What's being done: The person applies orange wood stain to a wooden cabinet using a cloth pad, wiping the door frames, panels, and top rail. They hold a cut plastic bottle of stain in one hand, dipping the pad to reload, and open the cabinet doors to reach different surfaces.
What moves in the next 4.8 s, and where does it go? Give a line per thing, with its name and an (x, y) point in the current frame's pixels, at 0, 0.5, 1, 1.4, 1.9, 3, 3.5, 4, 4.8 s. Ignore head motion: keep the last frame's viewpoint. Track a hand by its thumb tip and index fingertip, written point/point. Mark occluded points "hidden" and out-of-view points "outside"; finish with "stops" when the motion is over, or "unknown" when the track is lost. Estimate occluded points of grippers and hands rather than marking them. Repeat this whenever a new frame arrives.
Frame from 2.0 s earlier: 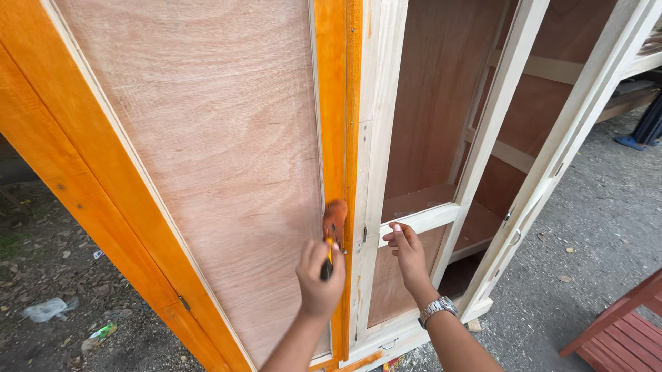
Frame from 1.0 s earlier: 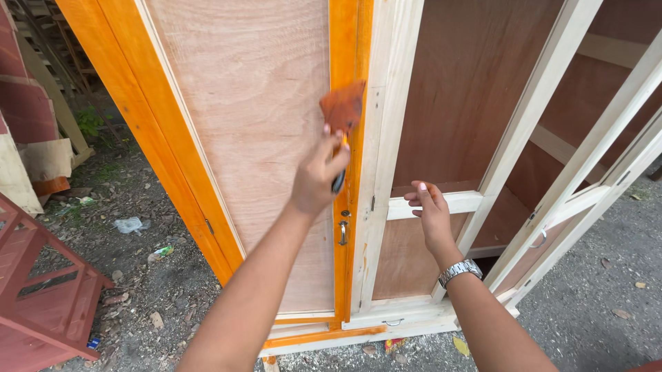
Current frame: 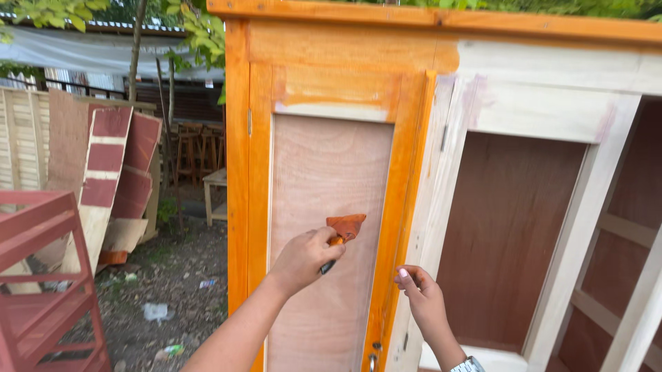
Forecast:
cloth-wrapped brush with yellow and black handle: (339, 237) (391, 120) (276, 114) (295, 121) (374, 144) (365, 144) (361, 118) (348, 109) (327, 125)
left hand: (332, 254)/(339, 249) (388, 122)/(384, 120) (273, 119)/(268, 119) (312, 135)/(309, 130) (367, 167)/(372, 156) (349, 175)/(341, 151) (357, 139)/(352, 142) (335, 135)/(337, 135) (319, 143)/(320, 151)
right hand: (402, 270)/(397, 270) (382, 207)/(386, 201) (355, 220)/(358, 210) (379, 235)/(380, 230) (378, 233)/(377, 228) (372, 154)/(364, 159) (386, 223)/(386, 194) (384, 220)/(387, 191) (387, 209)/(388, 191)

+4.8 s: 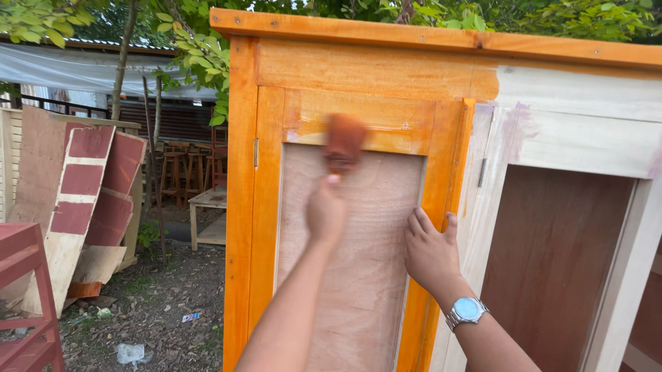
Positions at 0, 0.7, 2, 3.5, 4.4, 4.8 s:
cloth-wrapped brush with yellow and black handle: (340, 157) (335, 147) (347, 132) (303, 132) (318, 124) (339, 124)
left hand: (332, 178)/(331, 186) (325, 185)/(316, 164) (358, 133)/(342, 134) (315, 134)/(298, 124) (319, 118)/(314, 119) (352, 136)/(349, 118)
right hand: (412, 252)/(412, 230) (408, 257)/(411, 231) (407, 256)/(411, 242) (408, 248)/(414, 249) (409, 244)/(413, 243) (407, 235)/(404, 218)

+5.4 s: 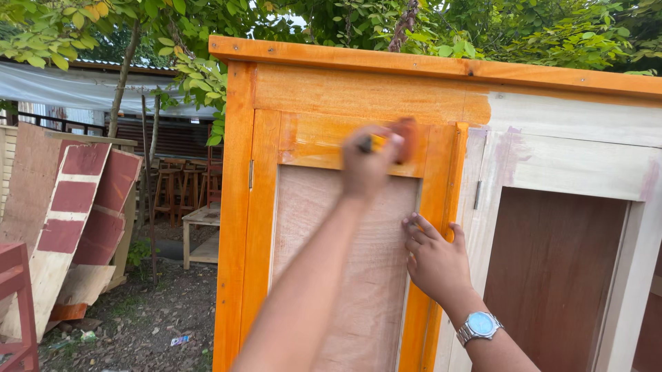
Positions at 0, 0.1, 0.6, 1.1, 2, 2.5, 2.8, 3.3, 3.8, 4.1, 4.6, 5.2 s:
cloth-wrapped brush with yellow and black handle: (389, 142) (349, 133) (331, 144) (417, 161) (400, 138) (269, 135) (343, 183) (356, 231) outside outside outside outside
cut plastic bottle of orange stain: hidden hidden hidden hidden hidden hidden hidden hidden hidden (347, 361) (327, 350) (359, 364)
orange-framed cabinet door with plywood panel: (341, 339) (341, 339) (341, 339) (341, 339) (341, 339) (341, 339) (341, 339) (341, 339) (321, 346) (292, 335) (258, 317) (326, 325)
left hand: (398, 137)/(393, 137) (353, 128)/(347, 129) (347, 158)/(340, 135) (420, 176)/(420, 160) (402, 148)/(400, 137) (272, 142)/(264, 133) (357, 198)/(357, 183) (358, 230)/(341, 221) outside outside outside outside
right hand: (414, 259)/(409, 245) (416, 258)/(409, 242) (412, 257)/(409, 247) (413, 256)/(410, 244) (421, 255)/(417, 243) (420, 256)/(416, 250) (426, 246)/(428, 226) (430, 230)/(418, 239) (423, 235)/(404, 253) (385, 331)/(375, 339) outside/(343, 346) outside/(352, 352)

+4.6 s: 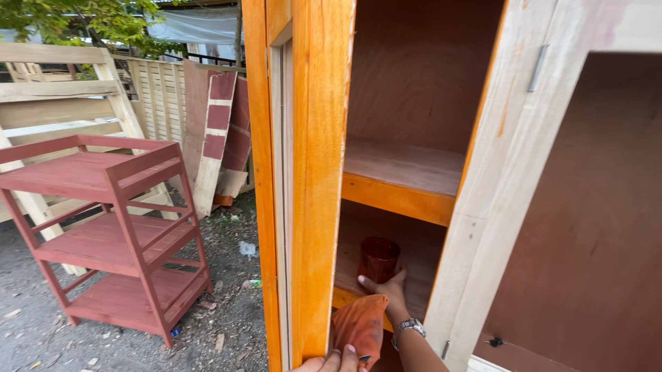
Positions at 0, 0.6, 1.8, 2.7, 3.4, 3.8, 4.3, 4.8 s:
cloth-wrapped brush with yellow and black handle: (358, 338) (393, 346) (282, 302) (359, 366) (331, 204) (349, 39) (285, 43) (434, 51)
cut plastic bottle of orange stain: (379, 260) (391, 274) outside outside (361, 265) (381, 217) (389, 212) (404, 220)
orange-framed cabinet door with plywood panel: (295, 212) (319, 219) (299, 231) stops
left hand: (365, 364)/(356, 361) outside/(396, 370) (272, 284)/(279, 277) outside/(357, 366) (319, 187)/(319, 184) (354, 38)/(339, 44) (292, 50)/(288, 52) (442, 60)/(432, 66)
right hand: (361, 277)/(401, 262) (372, 292)/(392, 264) outside/(371, 347) outside/(389, 330) (359, 269)/(393, 227) (381, 217)/(420, 200) (385, 214)/(429, 196) (391, 220)/(431, 207)

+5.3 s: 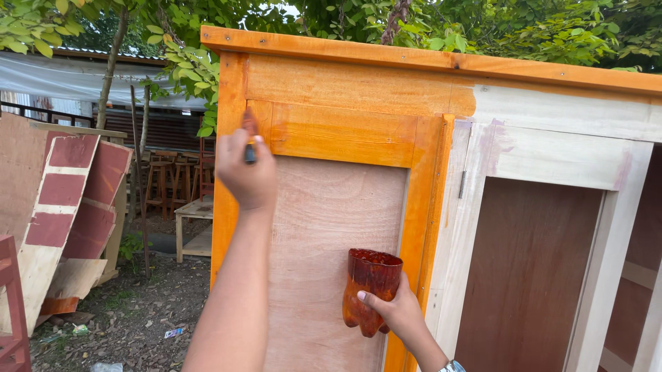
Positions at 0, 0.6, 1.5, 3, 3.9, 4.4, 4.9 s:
cloth-wrapped brush with yellow and black handle: (250, 136) (406, 137) (431, 132) outside (405, 242) outside outside
cut plastic bottle of orange stain: (370, 290) (392, 265) (469, 295) (476, 364) outside outside outside
left hand: (259, 138)/(257, 141) (410, 137)/(404, 137) (442, 144)/(449, 130) outside (403, 248)/(396, 252) outside outside
right hand: (361, 292)/(383, 269) (371, 275)/(396, 244) (460, 311)/(481, 270) outside/(490, 338) outside/(525, 353) outside outside

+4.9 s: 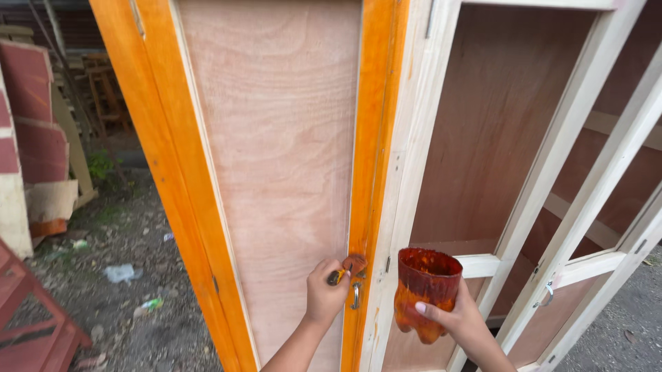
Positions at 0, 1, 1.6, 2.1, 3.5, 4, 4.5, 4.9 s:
cloth-wrapped brush with yellow and black handle: (346, 270) (349, 239) (360, 289) (359, 277) (326, 369) (288, 304) (273, 300) (303, 266)
cut plastic bottle of orange stain: (426, 293) (452, 325) (433, 324) (427, 320) outside (333, 330) (283, 307) (312, 283)
left hand: (345, 272)/(339, 273) (351, 252)/(346, 256) (364, 301)/(356, 304) (361, 294)/(355, 296) outside (286, 308)/(279, 302) (274, 310)/(267, 296) (308, 276)/(304, 264)
right hand: (416, 299)/(435, 270) (440, 331)/(469, 302) (422, 328)/(448, 303) (415, 325)/(440, 304) outside/(422, 360) (317, 360)/(349, 308) (263, 337)/(293, 275) (300, 312)/(317, 252)

